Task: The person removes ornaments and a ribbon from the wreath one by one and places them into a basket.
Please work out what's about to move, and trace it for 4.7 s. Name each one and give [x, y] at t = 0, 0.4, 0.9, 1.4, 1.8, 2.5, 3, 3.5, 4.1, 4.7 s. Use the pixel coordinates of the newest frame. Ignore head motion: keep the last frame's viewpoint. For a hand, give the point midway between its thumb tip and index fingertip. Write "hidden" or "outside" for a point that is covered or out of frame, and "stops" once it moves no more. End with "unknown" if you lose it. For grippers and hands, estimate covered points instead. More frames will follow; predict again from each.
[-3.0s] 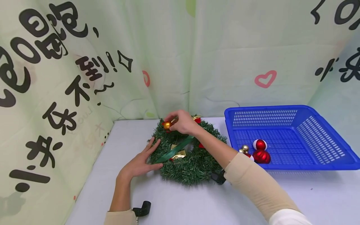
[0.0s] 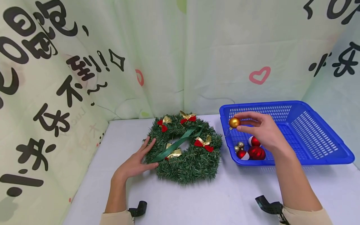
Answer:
gold ball ornament: [234, 122] [239, 128] [237, 135] [237, 140] stops
right hand: [239, 122] [243, 126] [240, 134] [239, 140] [239, 141] [239, 141] [240, 140] [239, 140] [239, 134] [231, 126]

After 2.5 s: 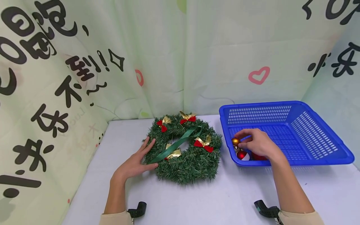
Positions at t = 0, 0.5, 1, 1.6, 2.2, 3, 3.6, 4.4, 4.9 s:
right hand: [239, 141] [240, 141] [239, 140] [239, 134] [230, 126] [205, 125] [202, 126] stops

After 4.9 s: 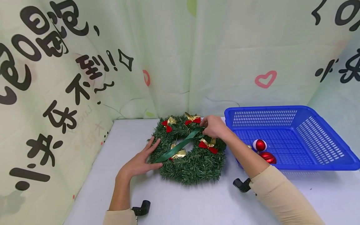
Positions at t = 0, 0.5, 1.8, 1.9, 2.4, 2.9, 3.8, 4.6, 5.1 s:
green satin ribbon: [181, 146] [180, 146] [182, 144] [182, 143] [186, 142] [193, 138] [215, 130] [243, 120] [258, 113]
right hand: [206, 130] [206, 130] [208, 122] [209, 121] [214, 117] [223, 109] [243, 99] [274, 86] [293, 81]

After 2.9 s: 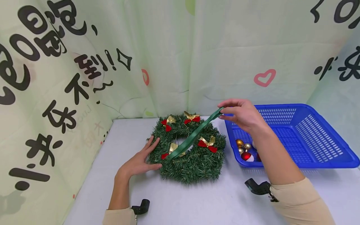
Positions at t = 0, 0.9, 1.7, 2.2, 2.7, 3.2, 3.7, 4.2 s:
green satin ribbon: [192, 137] [214, 129] [242, 118] [257, 112] [268, 111] [275, 113] [261, 120] [253, 122]
right hand: [222, 108] [242, 97] [273, 85] [292, 80] [307, 78] [300, 84] [283, 93] [272, 102]

